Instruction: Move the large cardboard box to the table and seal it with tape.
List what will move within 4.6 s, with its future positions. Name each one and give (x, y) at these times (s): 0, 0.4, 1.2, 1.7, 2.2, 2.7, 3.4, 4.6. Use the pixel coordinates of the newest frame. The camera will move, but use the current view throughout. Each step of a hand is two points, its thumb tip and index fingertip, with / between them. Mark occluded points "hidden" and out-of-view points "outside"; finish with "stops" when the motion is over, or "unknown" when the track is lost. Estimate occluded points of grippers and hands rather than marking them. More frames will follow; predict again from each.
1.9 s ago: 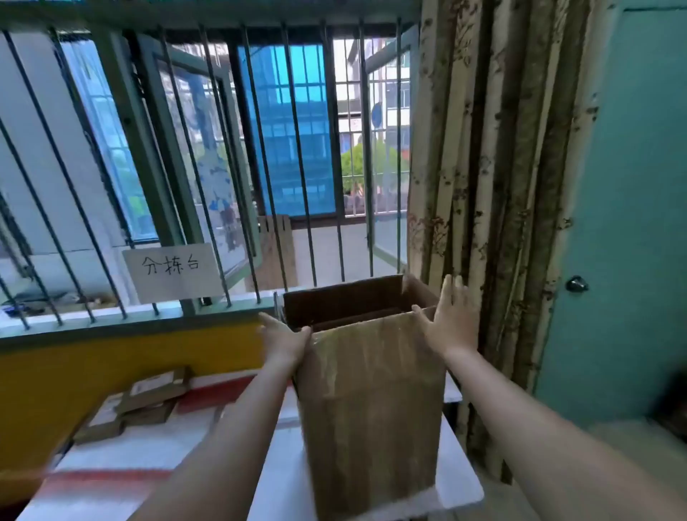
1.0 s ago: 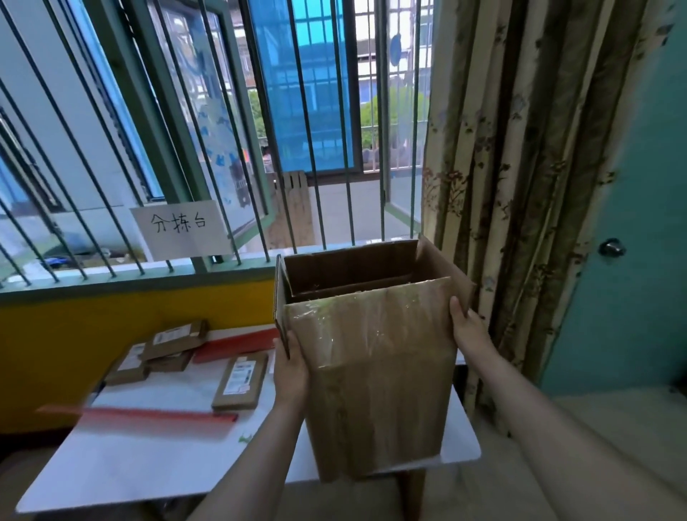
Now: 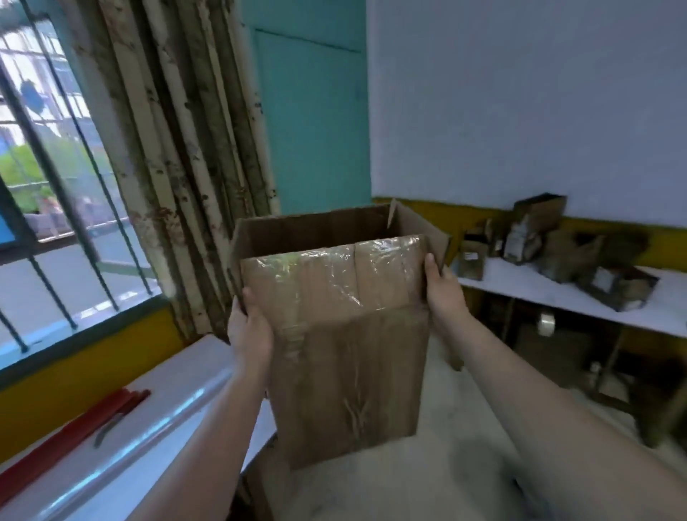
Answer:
large cardboard box: (343, 333) (484, 331) outside outside outside outside outside outside
left hand: (246, 287)/(246, 284) (434, 254)/(426, 268) outside outside outside outside outside outside
right hand: (428, 251)/(422, 257) (655, 260)/(629, 269) outside outside outside outside outside outside

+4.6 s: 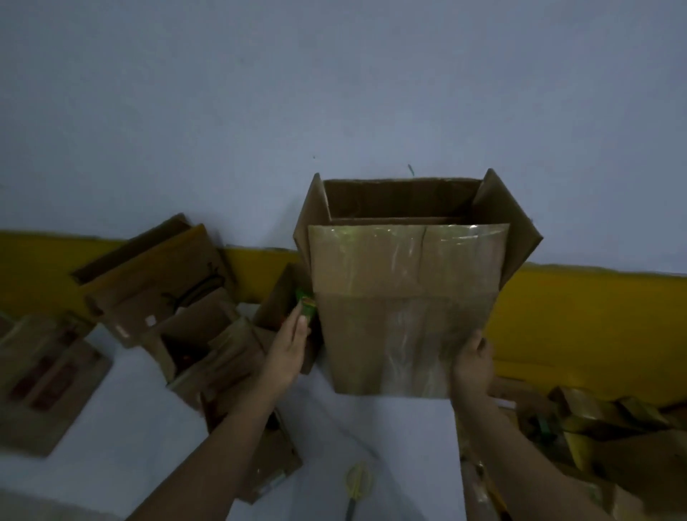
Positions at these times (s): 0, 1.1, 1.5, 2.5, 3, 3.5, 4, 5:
large cardboard box: (403, 290) (366, 370) (366, 370) (366, 370) (366, 370) (366, 370) (395, 296) (393, 288)
roll of clear packing tape: outside outside outside outside (139, 466) (307, 428) (429, 338) (468, 403)
left hand: (307, 313)/(305, 299) outside outside/(149, 515) (97, 519)/(106, 520) (151, 431)/(160, 414) (329, 394)/(317, 357) (398, 263)/(409, 224) (408, 271)/(431, 294)
right hand: (479, 324)/(470, 335) (139, 497)/(141, 496) (160, 498)/(147, 510) (130, 473)/(120, 488) (160, 361)/(153, 369) (310, 315)/(293, 323) (453, 259)/(422, 266) (490, 302)/(454, 310)

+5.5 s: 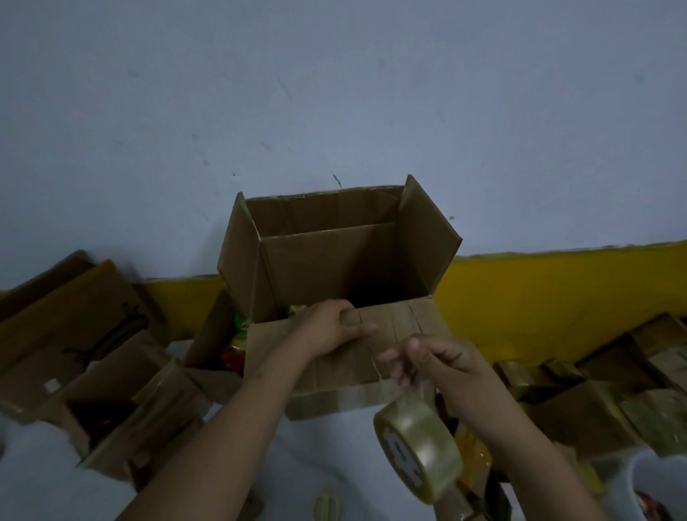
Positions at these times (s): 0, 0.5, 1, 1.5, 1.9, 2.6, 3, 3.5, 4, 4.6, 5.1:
roll of clear packing tape: (418, 448) (380, 404) (385, 409) (391, 389) (431, 417) (392, 386) (388, 390) (389, 407) (389, 466) (369, 407) (374, 428)
left hand: (378, 323)/(358, 318) (361, 315)/(353, 322) (363, 342)/(355, 307) (391, 362)/(373, 366) (429, 376)/(429, 381) (405, 346)/(396, 346) (399, 347)/(391, 351) (398, 374)/(396, 376) (401, 416)/(384, 446) (393, 396)/(375, 388) (377, 373)/(372, 365)
right hand: (409, 340)/(380, 356) (389, 322)/(364, 337) (376, 290)/(357, 306) (368, 267)/(349, 286) (371, 277)/(356, 299) (350, 270)/(354, 294) (351, 293)/(361, 306) (342, 316)/(343, 320) (341, 306)/(354, 319) stops

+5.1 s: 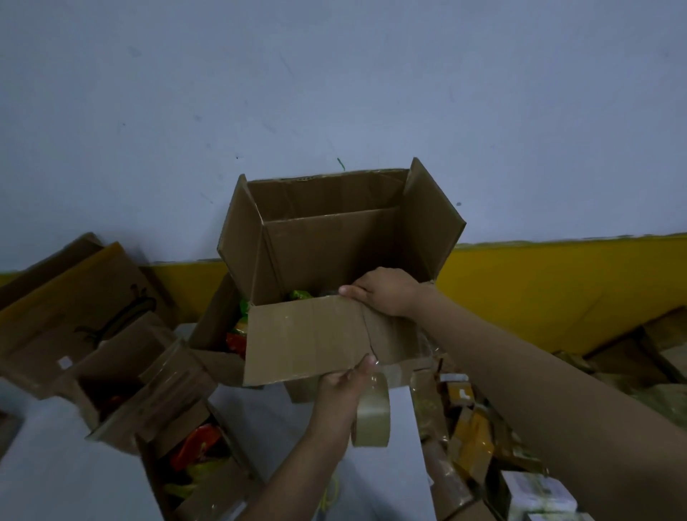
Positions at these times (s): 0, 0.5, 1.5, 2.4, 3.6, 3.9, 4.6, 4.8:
roll of clear packing tape: (370, 410) (369, 361) (360, 283) (360, 351) (366, 346) (366, 346) (364, 352) (369, 354)
yellow-handled scissors: (328, 496) (328, 496) (328, 496) (328, 496) (335, 497) (332, 482) (390, 300) (343, 268)
left hand: (374, 356)/(370, 349) (362, 289)/(377, 298) (361, 247)/(359, 259) (356, 306)/(355, 311) (321, 509)/(319, 509) (321, 490)/(321, 493) (352, 323)/(337, 324) (372, 312)/(357, 314)
right hand: (342, 287)/(356, 301) (378, 298)/(363, 271) (339, 229)/(346, 233) (350, 295)/(341, 255) (353, 489)/(342, 480) (350, 481)/(339, 472) (397, 312)/(394, 304) (351, 274)/(355, 276)

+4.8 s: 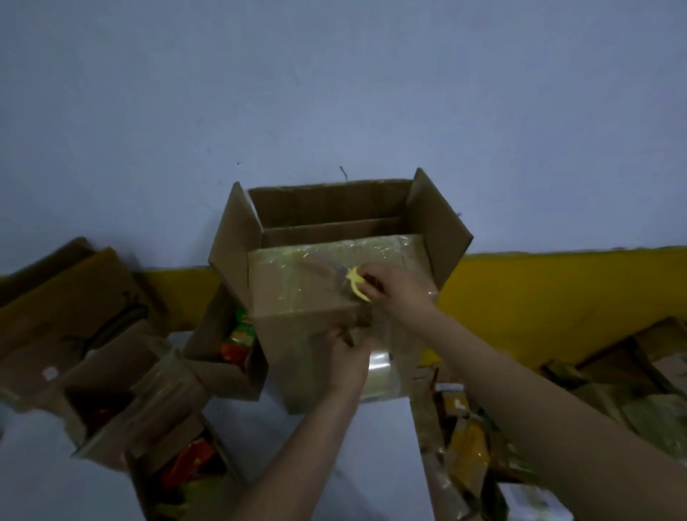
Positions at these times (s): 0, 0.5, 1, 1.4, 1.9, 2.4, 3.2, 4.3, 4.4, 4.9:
roll of clear packing tape: (374, 367) (368, 395) (368, 395) (352, 439) (337, 490) outside outside hidden hidden hidden
yellow-handled scissors: (350, 279) (368, 295) (407, 343) (409, 355) (391, 472) (393, 481) stops
left hand: (380, 325)/(363, 326) (371, 351)/(368, 349) (376, 352)/(371, 348) (368, 400)/(367, 395) (344, 465)/(343, 452) (321, 512)/(306, 501) outside (305, 395)/(311, 385) (323, 337)/(335, 329) (353, 300)/(347, 266)
right hand: (358, 284)/(361, 287) (372, 305)/(371, 297) (391, 350)/(405, 351) (408, 365)/(422, 376) (389, 450)/(388, 452) (308, 495)/(309, 500) outside (344, 372)/(346, 351) (369, 320)/(369, 298) (375, 290)/(377, 270)

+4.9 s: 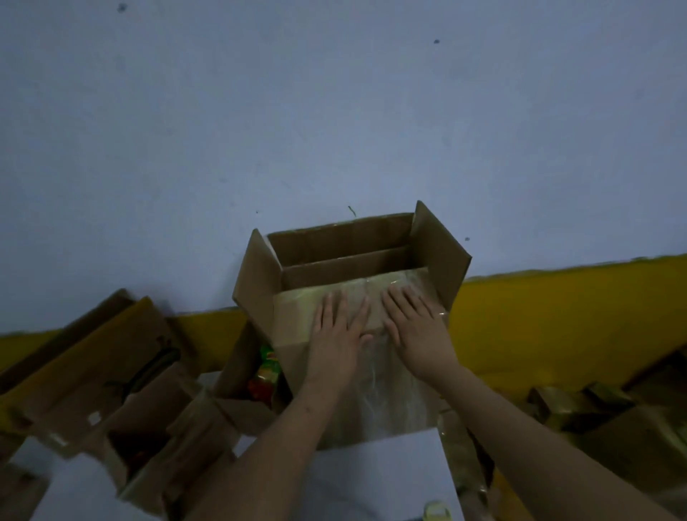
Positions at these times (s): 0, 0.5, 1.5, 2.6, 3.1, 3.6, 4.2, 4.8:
large cardboard box: (356, 331) (356, 333) (360, 336) (364, 332) (367, 335) (374, 335) (368, 333) (367, 347)
left hand: (368, 329)/(360, 297) (369, 334)/(368, 304) (329, 306)/(316, 337) (358, 324)/(345, 320) (345, 338)/(342, 338) (320, 332)/(313, 311) (335, 426)/(327, 343) (322, 277)/(318, 275)
right hand: (388, 317)/(389, 298) (370, 287)/(373, 265) (377, 316)/(369, 298) (366, 283)/(365, 269) (377, 243)/(378, 216) (398, 225)/(387, 210) (371, 251)/(385, 199) (398, 263)/(391, 279)

